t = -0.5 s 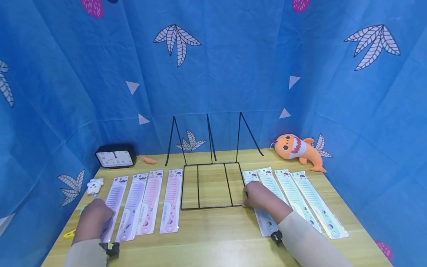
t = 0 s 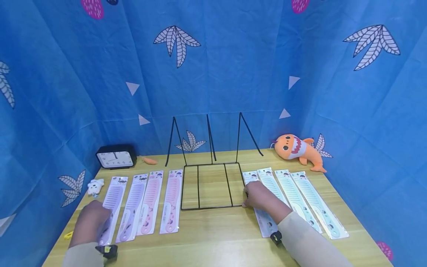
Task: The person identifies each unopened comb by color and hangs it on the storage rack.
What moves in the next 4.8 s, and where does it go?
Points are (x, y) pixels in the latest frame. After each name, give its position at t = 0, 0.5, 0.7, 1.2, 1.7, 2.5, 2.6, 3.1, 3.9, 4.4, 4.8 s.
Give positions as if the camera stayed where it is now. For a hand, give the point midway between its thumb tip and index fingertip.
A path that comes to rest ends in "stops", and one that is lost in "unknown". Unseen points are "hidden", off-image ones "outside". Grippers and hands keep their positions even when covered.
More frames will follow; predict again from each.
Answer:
purple comb in packaging: hidden (105, 203) (105, 193) (120, 176) (148, 184) (160, 189) (160, 189) (166, 172) (176, 151) (177, 146) (177, 146)

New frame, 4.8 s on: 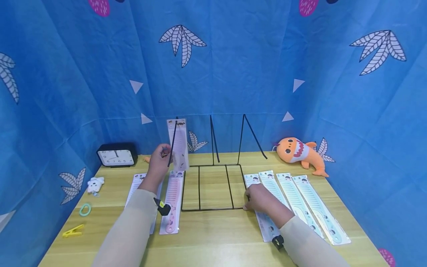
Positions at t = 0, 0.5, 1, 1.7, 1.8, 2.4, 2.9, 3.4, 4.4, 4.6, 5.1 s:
purple comb in packaging: (133, 191) (133, 191) (133, 191) (133, 191) (135, 205) (132, 204) (130, 204) (127, 205) (122, 182) (124, 174) (143, 191)
left hand: (175, 150) (175, 150) (174, 149) (147, 178) (139, 187) (128, 202) (124, 204) (122, 204) (119, 180) (126, 175) (151, 185)

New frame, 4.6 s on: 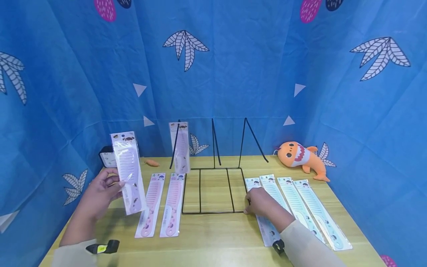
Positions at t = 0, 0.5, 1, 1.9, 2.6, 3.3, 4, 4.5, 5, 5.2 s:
purple comb in packaging: (129, 174) (153, 187) (166, 194) (168, 184) (176, 165) (179, 157) (180, 152) stops
left hand: (128, 177) (152, 187) (159, 196) (161, 187) (170, 168) (173, 160) (174, 156) (173, 155) (169, 160) (164, 170)

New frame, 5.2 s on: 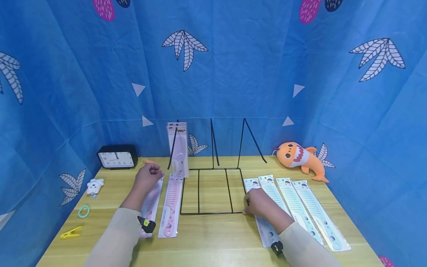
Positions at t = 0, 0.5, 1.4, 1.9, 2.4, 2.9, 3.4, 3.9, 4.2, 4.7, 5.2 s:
pink comb in packaging: (151, 205) (151, 206) (150, 204) (146, 204) (140, 204) (141, 191) (144, 181) (161, 194) (179, 201) (196, 197) (206, 191)
left hand: (163, 170) (153, 195) (148, 201) (145, 201) (137, 197) (135, 187) (144, 177) (162, 189) (174, 197) (189, 195) (197, 190)

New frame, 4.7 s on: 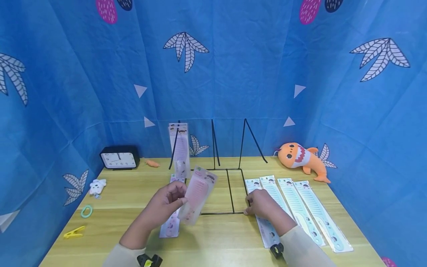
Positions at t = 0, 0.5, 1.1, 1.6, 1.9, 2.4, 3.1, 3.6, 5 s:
pink comb in packaging: (196, 196) (205, 190) (207, 187) (208, 177) (209, 167) (209, 157) (212, 151) stops
pink comb in packaging: (173, 215) (173, 215) (173, 215) (173, 215) (173, 215) (173, 215) (173, 215) (173, 215) (178, 205)
left hand: (190, 195) (198, 190) (199, 187) (201, 178) (202, 169) (204, 159) (207, 155) (207, 155) (175, 195)

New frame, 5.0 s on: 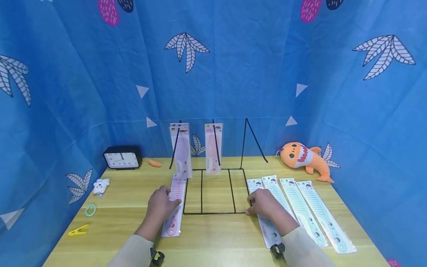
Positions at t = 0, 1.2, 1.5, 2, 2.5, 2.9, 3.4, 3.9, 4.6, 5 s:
pink comb in packaging: (176, 204) (164, 200) (160, 200) (158, 201) (151, 202) (154, 196) (151, 183) (156, 188) (191, 195) (202, 189)
left hand: (177, 195) (161, 198) (157, 199) (156, 200) (148, 197) (149, 189) (151, 181) (159, 183) (186, 195) (196, 190)

